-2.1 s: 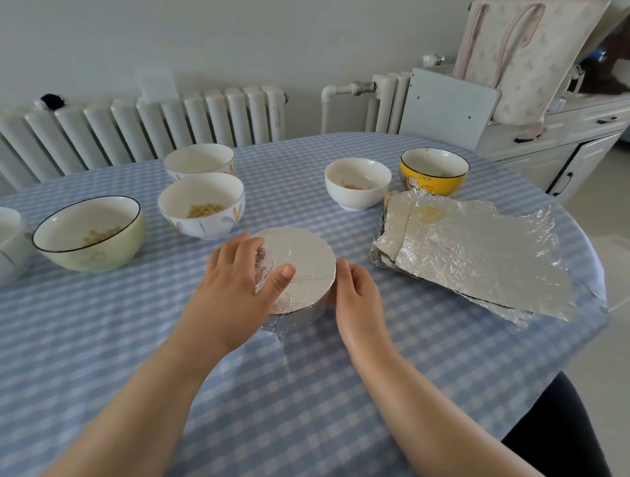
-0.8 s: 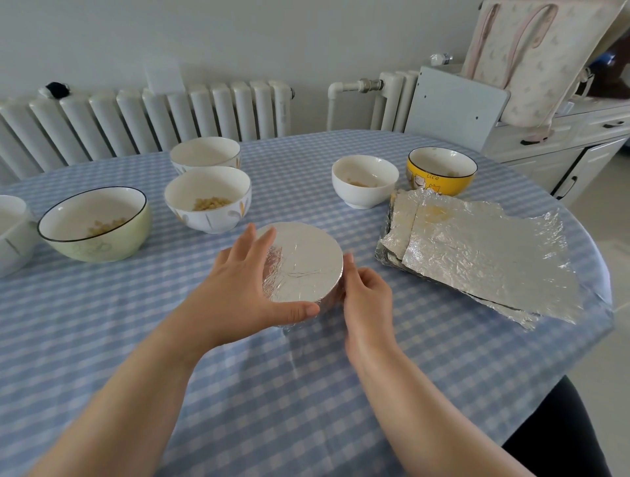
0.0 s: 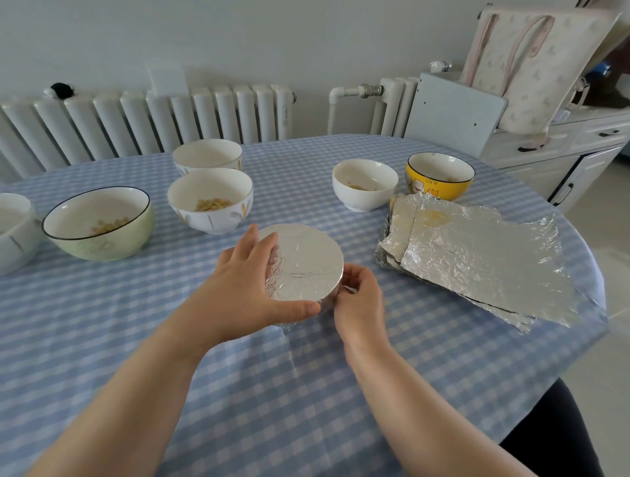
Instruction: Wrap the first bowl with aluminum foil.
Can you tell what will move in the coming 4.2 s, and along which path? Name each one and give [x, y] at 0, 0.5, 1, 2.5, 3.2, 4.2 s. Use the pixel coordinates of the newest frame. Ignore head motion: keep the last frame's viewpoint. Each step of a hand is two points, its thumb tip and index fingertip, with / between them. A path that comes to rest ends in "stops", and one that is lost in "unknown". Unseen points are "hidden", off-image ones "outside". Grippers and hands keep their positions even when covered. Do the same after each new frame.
left hand: [320, 310]/[276, 229] [321, 308]/[277, 227] [319, 300]/[270, 216] [259, 237]/[251, 219] [262, 267]/[249, 229] [244, 231]/[262, 223]
right hand: [339, 291]/[332, 268] [347, 272]/[335, 283] [346, 296]/[350, 282] [322, 284]/[349, 276] [345, 244]/[336, 223] [339, 274]/[327, 281]

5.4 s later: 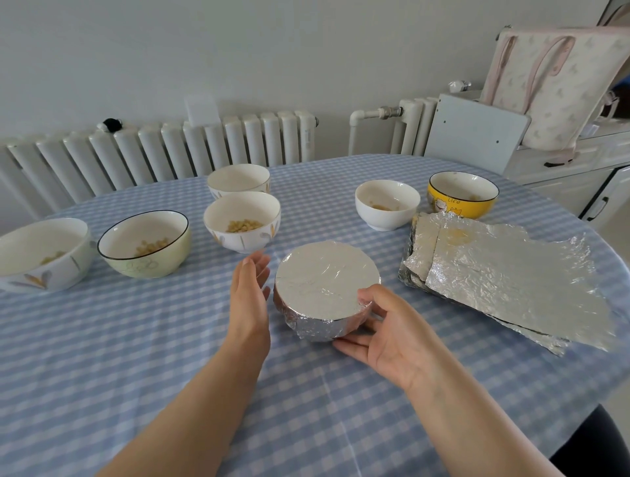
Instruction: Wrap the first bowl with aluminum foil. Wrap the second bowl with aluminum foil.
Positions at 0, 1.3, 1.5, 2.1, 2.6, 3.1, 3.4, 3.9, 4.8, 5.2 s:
foil-covered bowl: [327, 290] [330, 233] [330, 233] [330, 230] [328, 224] [322, 201] [317, 196] stops
plain white bowl: [387, 204] [387, 204] [387, 204] [387, 200] [403, 188] [412, 189] [392, 209] [332, 265] [327, 283] [327, 283]
aluminum foil sheet: [516, 280] [516, 280] [516, 280] [516, 280] [516, 280] [516, 280] [516, 280] [516, 280] [512, 282] [454, 260]
left hand: [249, 261]/[265, 250] [256, 228]/[282, 247] [261, 244]/[288, 263] [309, 251]/[336, 265] [316, 243]/[333, 249] [304, 213]/[326, 223] [307, 209]/[322, 223] [289, 253]/[305, 249] [289, 267]/[306, 255] [286, 257]/[309, 257]
right hand: [351, 295]/[345, 292] [386, 237]/[368, 260] [395, 220]/[394, 237] [390, 197]/[403, 207] [403, 193]/[405, 198] [424, 205]/[420, 208] [410, 224]/[411, 226] [348, 283]/[344, 291] [440, 276]/[444, 290] [404, 246]/[396, 244]

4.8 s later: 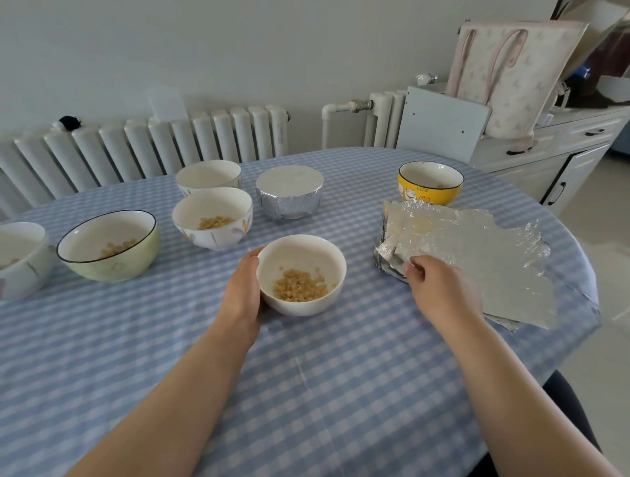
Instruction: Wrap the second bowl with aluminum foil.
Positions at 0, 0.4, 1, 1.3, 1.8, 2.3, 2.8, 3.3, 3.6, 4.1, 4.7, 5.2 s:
aluminum foil sheet: [474, 263] [417, 243] [284, 267] [288, 264] [290, 262] [295, 267] [293, 272] [295, 271] [299, 271] [300, 275] [305, 278] [299, 272]
left hand: [262, 260]/[279, 248] [258, 251]/[282, 250] [239, 252]/[250, 257] [239, 254]/[248, 261] [272, 231]/[274, 204] [296, 264]/[296, 230] [294, 265]/[299, 227] [300, 271]/[293, 236] stops
right hand: [410, 261]/[414, 274] [371, 233]/[364, 231] [274, 253]/[269, 235] [289, 275]/[283, 248] [288, 279]/[283, 252] [303, 267]/[296, 232] [282, 263]/[283, 228] [285, 281]/[294, 227] [296, 255]/[299, 222] [310, 239]/[300, 230] [325, 247]/[309, 249] [285, 272]/[292, 228]

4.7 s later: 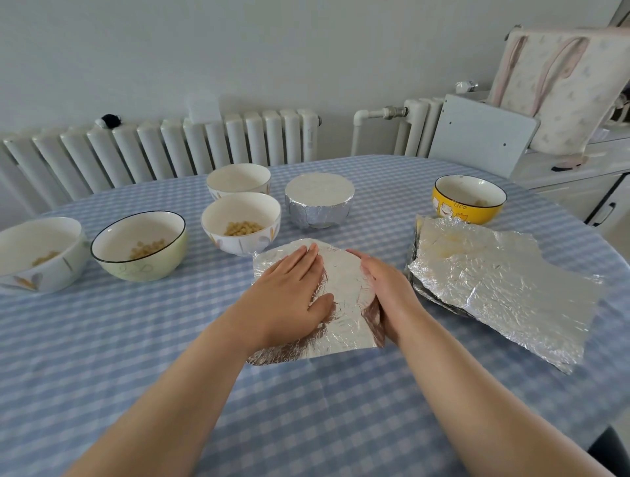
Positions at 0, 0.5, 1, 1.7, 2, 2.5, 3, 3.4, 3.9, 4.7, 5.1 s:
plain white bowl: hidden hidden hidden [328, 293] [328, 293] [330, 302] [341, 301] hidden hidden hidden hidden
aluminum foil sheet: [333, 297] [329, 292] [327, 299] [328, 288] [328, 288] [330, 298] [345, 301] [353, 299] [354, 302] [357, 305] [356, 306]
left hand: [332, 291]/[322, 248] [333, 290]/[325, 249] [344, 312]/[326, 247] [333, 339]/[277, 246] [330, 343]/[276, 242] [323, 347]/[315, 278] [337, 265]/[325, 232] [351, 290]/[342, 246] [352, 293]/[343, 250] [353, 296]/[344, 252] [354, 299]/[349, 254]
right hand: [354, 264]/[338, 264] [314, 291]/[322, 241] [321, 338]/[319, 246] [334, 338]/[367, 245] [338, 342]/[373, 242] [328, 360]/[384, 257] [373, 258]/[369, 245] [346, 253]/[333, 247] [346, 254]/[336, 248] [353, 248]/[348, 271] [353, 262]/[348, 265]

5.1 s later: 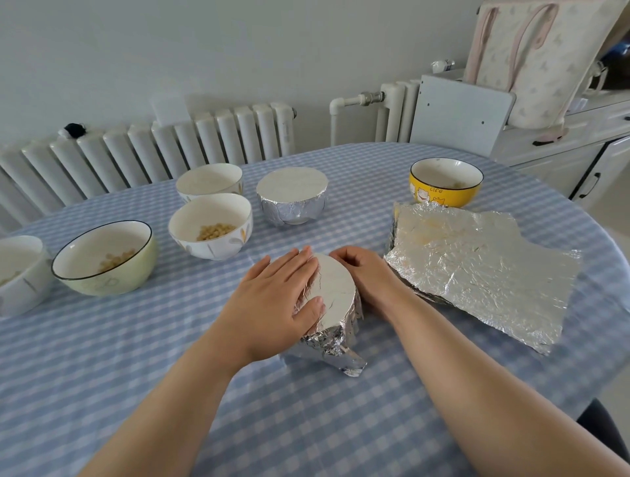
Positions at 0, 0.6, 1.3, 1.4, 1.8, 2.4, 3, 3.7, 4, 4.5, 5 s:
left hand: [321, 298]/[320, 250] [321, 298]/[320, 249] [321, 298]/[318, 251] [321, 298]/[318, 251] [322, 297]/[319, 250] [322, 297]/[319, 249] [323, 298]/[318, 248] [320, 299]/[316, 249] [313, 295]/[305, 245] stops
right hand: [327, 257]/[322, 261] [326, 274]/[321, 268] [343, 257]/[325, 247] [346, 260]/[325, 249] [347, 267]/[324, 262] [339, 270]/[319, 279] [350, 255]/[328, 278] [352, 268]/[349, 297] [349, 265]/[339, 280] [341, 267]/[340, 277] [341, 283]/[334, 272]

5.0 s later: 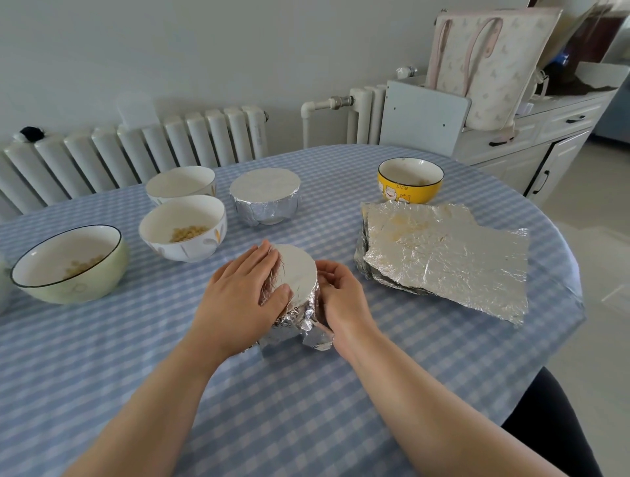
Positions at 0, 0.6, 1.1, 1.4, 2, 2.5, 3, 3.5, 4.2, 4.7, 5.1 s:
aluminum foil sheet: [295, 291] [297, 292] [296, 291] [294, 294] [297, 304] [297, 304] [297, 303] [294, 302] [295, 303] [296, 304] [283, 313]
left hand: [286, 285]/[276, 242] [289, 286]/[279, 243] [296, 285]/[284, 243] [287, 268]/[275, 245] [291, 288]/[283, 251] [291, 288]/[283, 251] [292, 287]/[282, 251] [292, 288]/[282, 250] [291, 287]/[281, 250] [300, 289]/[282, 248] [302, 267]/[295, 247]
right hand: [315, 277]/[308, 266] [318, 288]/[305, 279] [308, 279]/[310, 265] [313, 280]/[311, 267] [315, 269]/[314, 288] [321, 278]/[316, 282] [333, 286]/[313, 278] [316, 278]/[313, 297] [319, 282]/[294, 277] [312, 286]/[300, 298] [311, 283]/[297, 292]

